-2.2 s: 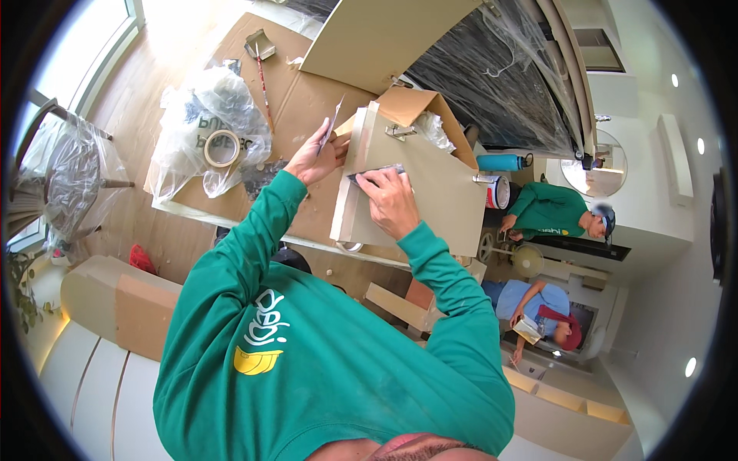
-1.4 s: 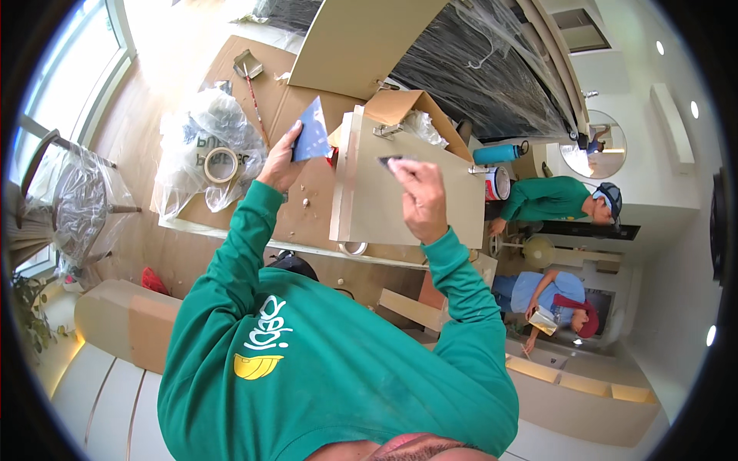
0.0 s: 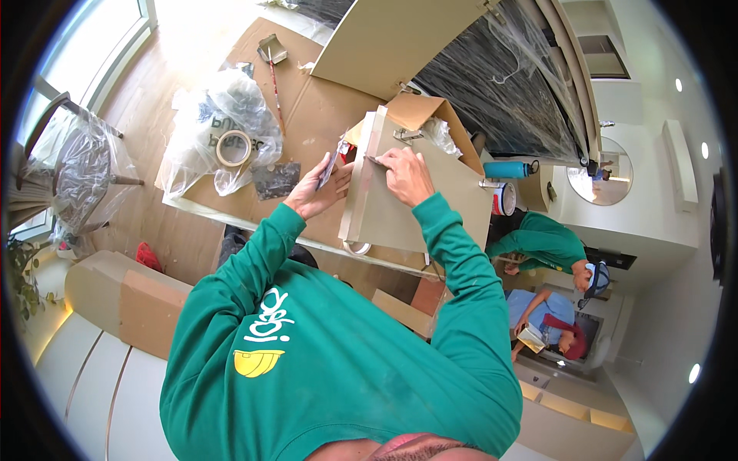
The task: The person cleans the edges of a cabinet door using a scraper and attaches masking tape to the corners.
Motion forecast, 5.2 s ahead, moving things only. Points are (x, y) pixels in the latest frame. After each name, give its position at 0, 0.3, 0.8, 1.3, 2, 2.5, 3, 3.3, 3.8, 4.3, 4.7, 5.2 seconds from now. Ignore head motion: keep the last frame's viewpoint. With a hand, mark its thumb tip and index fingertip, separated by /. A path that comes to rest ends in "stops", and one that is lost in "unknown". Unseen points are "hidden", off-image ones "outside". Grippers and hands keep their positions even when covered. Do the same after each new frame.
blue metal scraper blade: (330, 165) (330, 166) (323, 159) (347, 178) (308, 121) (350, 113) stops
dark putty-stained scraper blade: (377, 161) (369, 188) (425, 178) (404, 161) (401, 142) (389, 123) (385, 130) (386, 122) (386, 123) (386, 123) (383, 137) (397, 138)
left hand: (330, 152)/(330, 173) (329, 153)/(329, 174) (308, 147)/(324, 148) (332, 160)/(339, 157) (295, 111)/(312, 114) (343, 107)/(364, 115) (344, 109)/(361, 114) (345, 111)/(360, 115) (344, 112)/(359, 116) (345, 111)/(360, 115) (342, 110)/(353, 115) (343, 108)/(351, 117)
right hand: (391, 170)/(381, 163) (383, 197)/(373, 190) (435, 199)/(419, 173) (402, 190)/(390, 171) (408, 155)/(397, 140) (395, 135)/(391, 125) (391, 142)/(386, 130) (391, 135)/(387, 124) (388, 136)/(387, 127) (385, 137)/(384, 128) (384, 151)/(379, 140) (399, 147)/(392, 136)

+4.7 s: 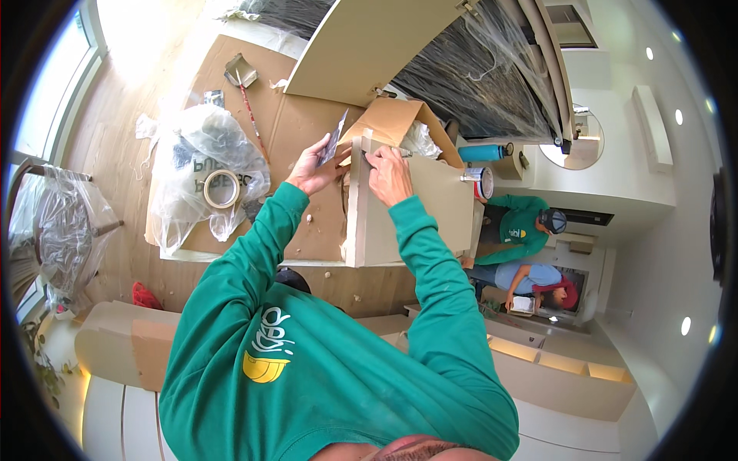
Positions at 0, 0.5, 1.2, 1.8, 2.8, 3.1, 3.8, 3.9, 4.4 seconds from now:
blue metal scraper blade: (333, 139) (334, 137) (332, 157) (325, 157) (331, 154) (321, 151) (174, 276) (159, 283) (123, 284)
dark putty-stained scraper blade: (371, 156) (386, 156) (378, 150) (372, 135) (364, 222) (371, 278) (431, 194) (428, 169) (406, 148)
left hand: (327, 132)/(339, 138) (328, 131)/(338, 140) (320, 141)/(331, 139) (315, 149)/(336, 150) (322, 148)/(339, 149) (310, 148)/(329, 146) (162, 266)/(167, 263) (147, 273)/(150, 268) (115, 276)/(116, 274)
right hand: (374, 170)/(368, 159) (389, 165)/(380, 154) (376, 178)/(365, 155) (377, 147)/(376, 141) (375, 239)/(365, 227) (393, 287)/(379, 276) (447, 179)/(440, 165) (430, 147)/(421, 140) (391, 134)/(399, 133)

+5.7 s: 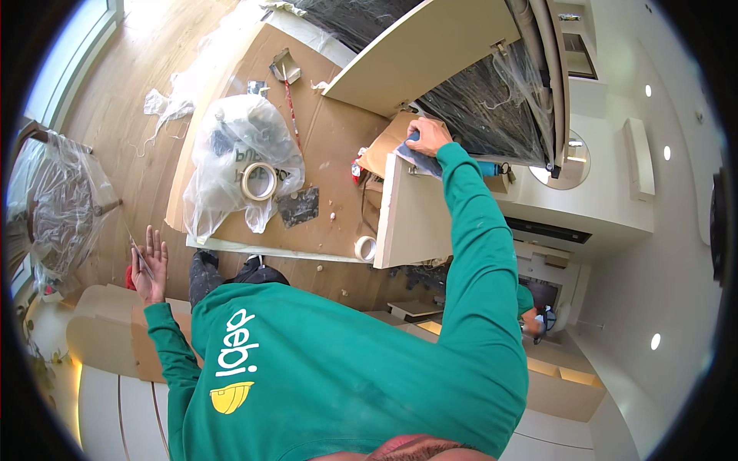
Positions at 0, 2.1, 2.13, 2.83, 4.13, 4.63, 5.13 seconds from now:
blue metal scraper blade: (142, 258) (139, 271) (138, 271) (321, 291) (266, 239) (239, 240) (225, 234)
dark putty-stained scraper blade: (419, 158) (388, 258) (389, 264) (389, 323) (398, 230) (399, 232) (392, 233)
left hand: (133, 249)/(138, 253) (132, 260)/(137, 263) (131, 261)/(136, 263) (318, 278)/(321, 276) (258, 229)/(258, 220) (227, 230)/(230, 222) (212, 227)/(214, 216)
right hand: (410, 142)/(412, 134) (392, 260)/(391, 250) (392, 265)/(390, 256) (388, 328)/(395, 316) (405, 241)/(400, 233) (397, 247)/(391, 236) (403, 245)/(394, 235)

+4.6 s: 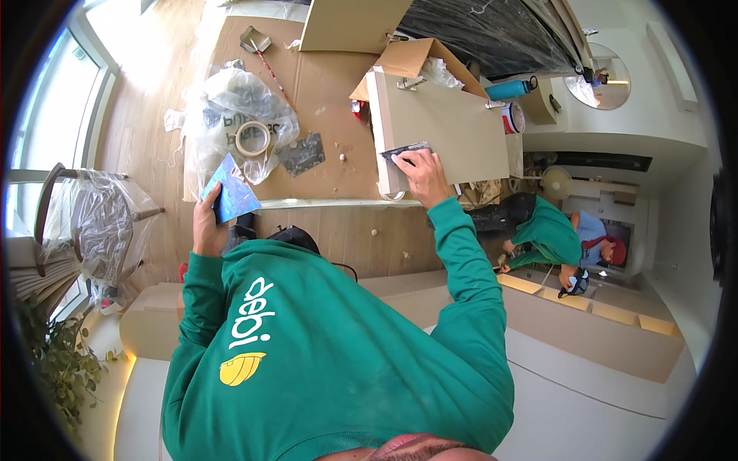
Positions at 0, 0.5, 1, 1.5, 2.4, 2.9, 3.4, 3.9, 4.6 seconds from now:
blue metal scraper blade: (232, 191) (221, 190) (224, 189) (299, 200) (255, 179) (238, 180) (224, 175) (217, 167) (407, 157)
dark putty-stained scraper blade: (405, 152) (397, 155) (397, 155) (373, 191) (389, 220) (387, 204) (385, 162) (425, 104) (483, 229)
left hand: (216, 183)/(222, 177) (205, 184)/(210, 176) (208, 185)/(213, 178) (288, 188)/(302, 186) (242, 169)/(252, 163) (223, 171)/(232, 167) (209, 166)/(218, 161) (201, 163)/(211, 155) (396, 134)/(399, 129)
right hand: (408, 170)/(397, 158) (414, 165)/(400, 157) (415, 163)/(401, 156) (383, 220)/(364, 201) (398, 215)/(400, 205) (399, 194)/(403, 185) (397, 148)/(401, 140) (443, 96)/(429, 86) (487, 253)/(506, 222)

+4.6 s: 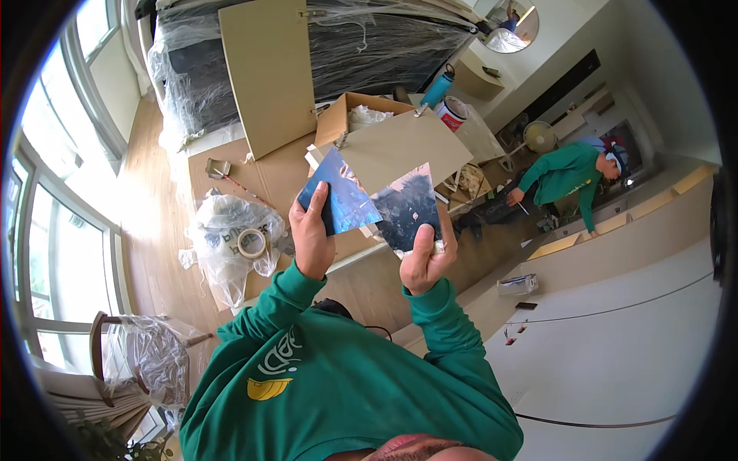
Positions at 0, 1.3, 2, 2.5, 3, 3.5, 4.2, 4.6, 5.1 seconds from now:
blue metal scraper blade: (340, 196) (491, 235) (502, 201) (497, 198) (514, 211) (519, 230) (524, 244) (506, 220) (511, 223)
dark putty-stained scraper blade: (408, 210) (506, 290) (556, 253) (547, 254) (558, 261) (559, 270) (523, 300) (538, 282) (520, 287)
left hand: (321, 185)/(325, 181) (495, 221)/(487, 212) (499, 186)/(495, 183) (500, 183)/(496, 173) (517, 196)/(512, 190) (522, 217)/(517, 210) (531, 232)/(524, 224) (509, 204)/(503, 198) (515, 207)/(508, 198)
right hand: (424, 225)/(425, 193) (517, 281)/(510, 264) (564, 279)/(564, 255) (550, 280)/(557, 252) (560, 280)/(567, 257) (551, 289)/(562, 267) (523, 300)/(545, 274) (545, 300)/(557, 274) (526, 303)/(536, 273)

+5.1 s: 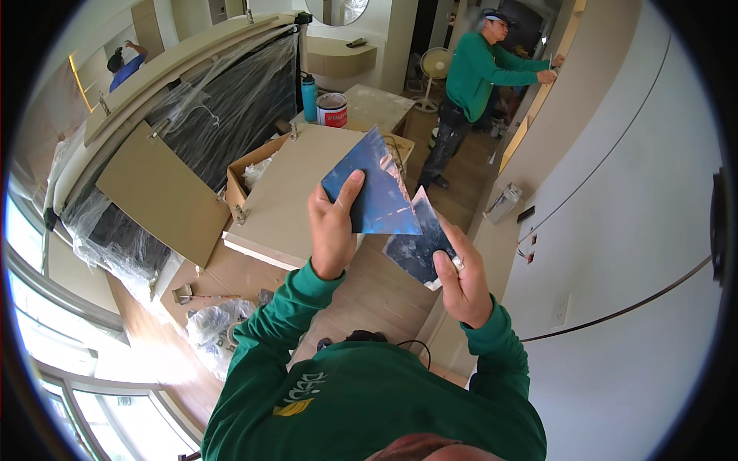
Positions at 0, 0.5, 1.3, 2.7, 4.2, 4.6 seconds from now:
blue metal scraper blade: (371, 188) (378, 185) (367, 185) (389, 199) (346, 259) hidden
dark putty-stained scraper blade: (421, 243) (425, 249) (432, 238) (438, 268) (391, 223) (382, 245)
left hand: (357, 173)/(355, 167) (369, 165)/(371, 163) (351, 171)/(354, 165) (378, 180)/(377, 179) (382, 257)/(378, 261) (360, 237)/(382, 235)
right hand: (439, 255)/(433, 215) (441, 258)/(432, 215) (450, 243)/(444, 216) (413, 248)/(413, 273) (400, 213)/(400, 208) (398, 238)/(396, 223)

